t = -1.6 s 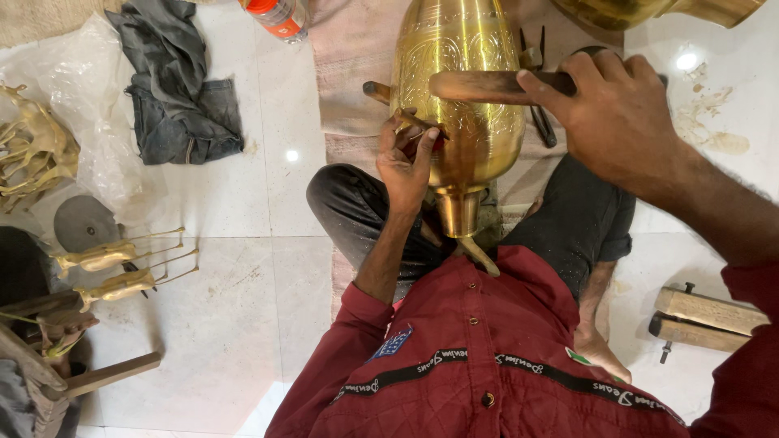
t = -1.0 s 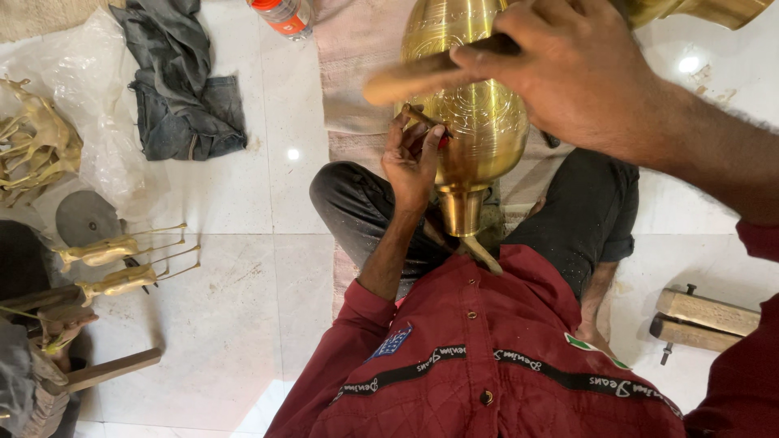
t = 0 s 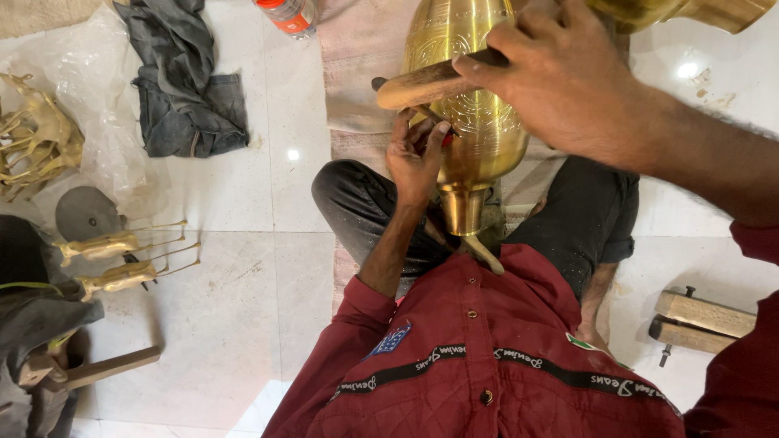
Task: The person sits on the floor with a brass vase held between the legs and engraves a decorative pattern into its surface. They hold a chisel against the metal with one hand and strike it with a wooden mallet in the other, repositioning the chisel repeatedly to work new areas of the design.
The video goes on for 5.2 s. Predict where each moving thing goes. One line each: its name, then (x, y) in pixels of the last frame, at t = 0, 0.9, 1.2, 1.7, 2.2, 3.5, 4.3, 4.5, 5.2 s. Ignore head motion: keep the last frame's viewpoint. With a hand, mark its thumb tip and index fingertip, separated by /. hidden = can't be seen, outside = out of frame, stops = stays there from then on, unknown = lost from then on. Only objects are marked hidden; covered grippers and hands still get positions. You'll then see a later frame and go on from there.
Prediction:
flat wooden mallet stick: (487, 66) (529, 73) (538, 77) (611, 87) (602, 169) (548, 184) (572, 105) (549, 89) (516, 70)
small metal chisel: (432, 119) (451, 115) (462, 108) (484, 118) (491, 141) (493, 145) (482, 114) (466, 117) (438, 129)
left hand: (443, 129)/(423, 104) (455, 126)/(445, 93) (462, 126)/(460, 90) (468, 128)/(492, 99) (477, 144)/(506, 130) (480, 149)/(507, 140) (467, 130)/(484, 104) (464, 127)/(467, 92) (446, 133)/(430, 114)
right hand: (507, 80)/(453, 59) (560, 95)/(516, 61) (580, 105)/(556, 61) (604, 154)/(619, 106) (572, 209)/(619, 184) (559, 217)/(568, 178) (598, 139)/(595, 93) (603, 105)/(578, 62) (538, 91)/(492, 61)

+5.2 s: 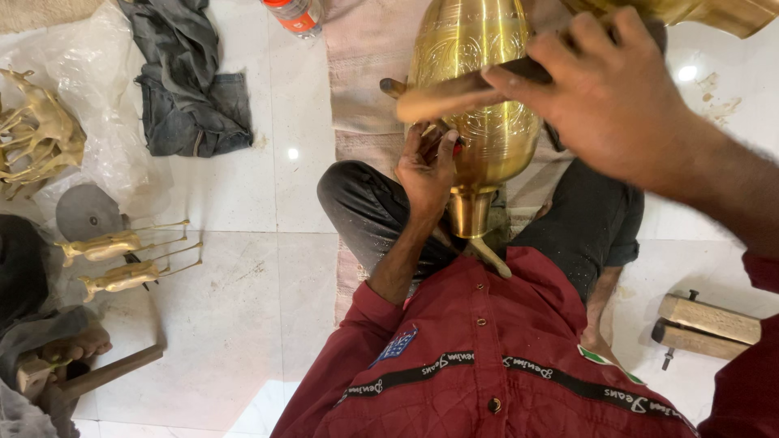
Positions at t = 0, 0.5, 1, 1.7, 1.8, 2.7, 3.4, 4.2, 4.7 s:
flat wooden mallet stick: (526, 73) (539, 51) (524, 53) (564, 85) (561, 79) (560, 77) (572, 112) (600, 161) (553, 179)
small metal chisel: (443, 130) (440, 123) (446, 118) (452, 117) (450, 114) (465, 111) (482, 112) (496, 134) (491, 137)
left hand: (451, 135)/(436, 115) (447, 130)/(424, 106) (452, 128)/(433, 99) (460, 127)/(440, 96) (458, 127)/(438, 96) (465, 126)/(459, 89) (474, 128)/(485, 92) (482, 144)/(505, 119) (480, 146)/(506, 125)
right hand: (548, 94)/(502, 63) (552, 66)/(512, 42) (552, 71)/(498, 48) (591, 104)/(551, 67) (593, 101)/(555, 66) (594, 100)/(558, 62) (600, 148)/(595, 99) (586, 198)/(600, 155) (563, 216)/(574, 175)

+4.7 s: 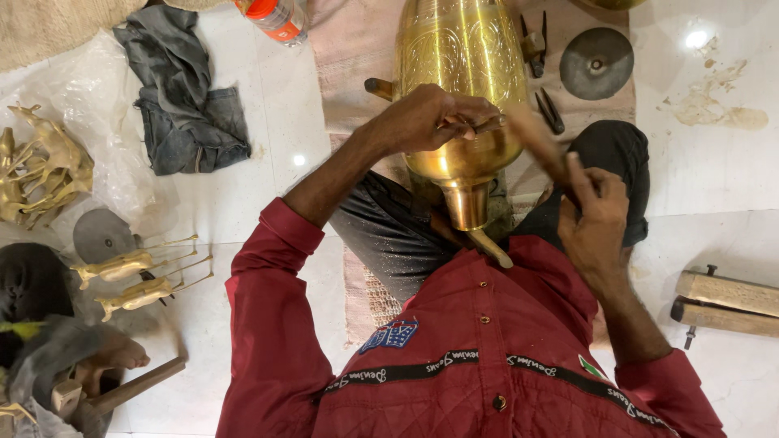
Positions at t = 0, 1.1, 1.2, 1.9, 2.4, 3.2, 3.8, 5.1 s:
flat wooden mallet stick: (554, 163) (556, 180) (580, 187) (588, 202) (567, 133) (571, 145) (584, 159) (584, 74)
small metal chisel: (486, 127) (493, 150) (494, 151) (491, 150) (479, 122) (477, 128) (471, 134) (446, 112)
left hand: (475, 137)/(500, 112) (486, 152)/(508, 142) (485, 153)/(507, 144) (483, 150)/(501, 147) (467, 135)/(482, 112) (466, 135)/(487, 115) (459, 138)/(482, 123) (451, 121)/(438, 90)
right hand: (567, 200)/(575, 158) (567, 209)/(590, 183) (569, 209)/(600, 189) (576, 215)/(589, 189) (602, 175)/(603, 129) (586, 176)/(594, 129) (583, 188)/(585, 154) (627, 90)/(587, 63)

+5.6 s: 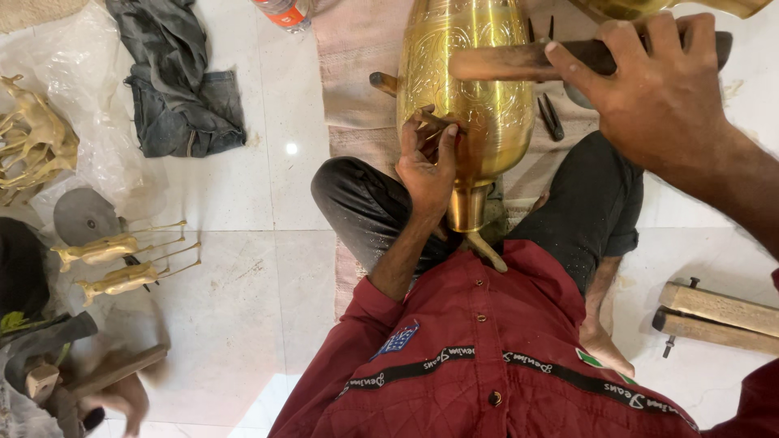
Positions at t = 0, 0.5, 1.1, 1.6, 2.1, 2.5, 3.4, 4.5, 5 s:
flat wooden mallet stick: (584, 58) (533, 39) (510, 60) (494, 57) (554, 68) (580, 64) (620, 142) (598, 153) (588, 78)
small metal chisel: (442, 124) (438, 123) (440, 123) (443, 115) (460, 110) (472, 101) (503, 126) (503, 130) (485, 99)
left hand: (451, 129)/(431, 106) (450, 131)/(427, 109) (452, 131)/(428, 109) (455, 127)/(434, 103) (463, 126)/(451, 89) (468, 122)/(469, 83) (482, 129)/(513, 114) (484, 127)/(512, 122) (468, 121)/(483, 90)
right hand: (606, 70)/(565, 53) (560, 59)/(514, 40) (517, 80)/(471, 65) (549, 74)/(495, 53) (603, 93)/(555, 58) (620, 103)/(593, 65) (586, 193)/(620, 159) (587, 182)/(616, 149) (614, 122)/(597, 80)

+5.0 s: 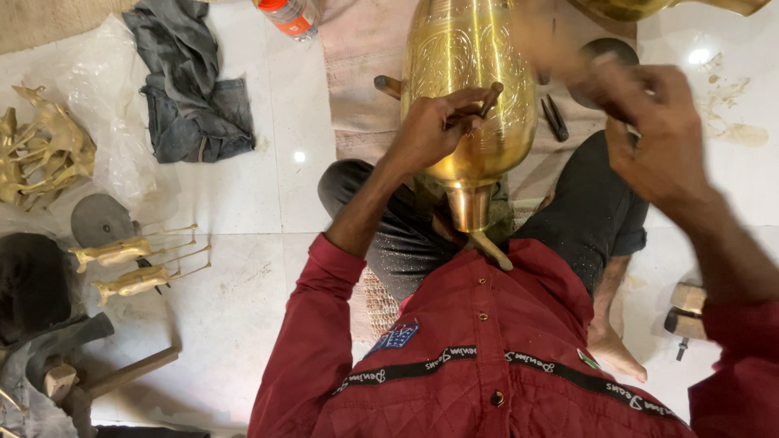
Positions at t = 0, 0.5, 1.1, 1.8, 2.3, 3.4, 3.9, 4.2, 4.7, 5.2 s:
flat wooden mallet stick: (590, 78) (557, 64) (538, 64) (518, 47) (509, 58) (539, 47) (524, 58) (536, 53) (562, 70) (539, 73)
small metal chisel: (489, 101) (462, 107) (443, 126) (444, 118) (453, 116) (444, 122) (451, 121) (462, 110) (463, 113) (448, 130)
left hand: (472, 123)/(487, 93) (464, 122)/(459, 91) (454, 133)/(442, 119) (453, 126)/(431, 103) (459, 127)/(441, 102) (456, 128)/(431, 109) (459, 127)/(440, 102) (465, 126)/(453, 92) (466, 126)/(456, 91) (459, 135)/(444, 121)
right hand: (618, 120)/(600, 79) (594, 86)/(548, 48) (563, 72)/(517, 54) (548, 60)/(489, 43) (543, 66)/(499, 46) (555, 63)/(524, 47) (543, 81)/(485, 52) (578, 80)/(533, 38) (600, 89)/(548, 56) (545, 92)/(505, 74)

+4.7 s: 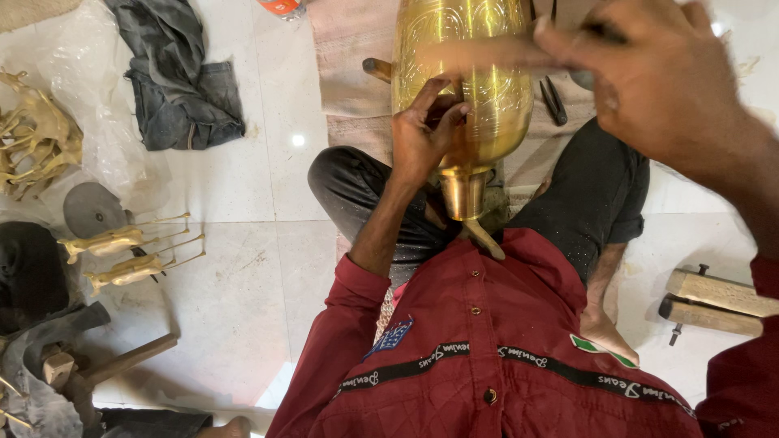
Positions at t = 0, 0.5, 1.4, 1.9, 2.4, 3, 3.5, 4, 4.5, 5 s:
flat wooden mallet stick: (560, 51) (534, 55) (510, 101) (495, 121) (520, 108) (514, 112) (521, 115) (561, 68) (566, 40) (529, 59)
small metal chisel: (459, 96) (443, 115) (436, 157) (440, 169) (439, 162) (438, 164) (440, 162) (434, 117) (433, 119) (441, 120)
left hand: (461, 110)/(452, 73) (454, 119)/(439, 105) (448, 139)/(437, 131) (451, 144)/(445, 136) (455, 146)/(447, 135) (454, 146)/(446, 137) (458, 144)/(452, 131) (447, 119)/(427, 102) (451, 122)/(431, 108) (452, 122)/(436, 104)
right hand: (600, 71)/(545, 37) (541, 76)/(499, 57) (507, 126)/(461, 117) (500, 136)/(455, 132) (508, 136)/(465, 121) (509, 136)/(466, 119) (515, 137)/(473, 124) (583, 81)/(539, 57) (551, 75)/(523, 45) (516, 96)/(480, 69)

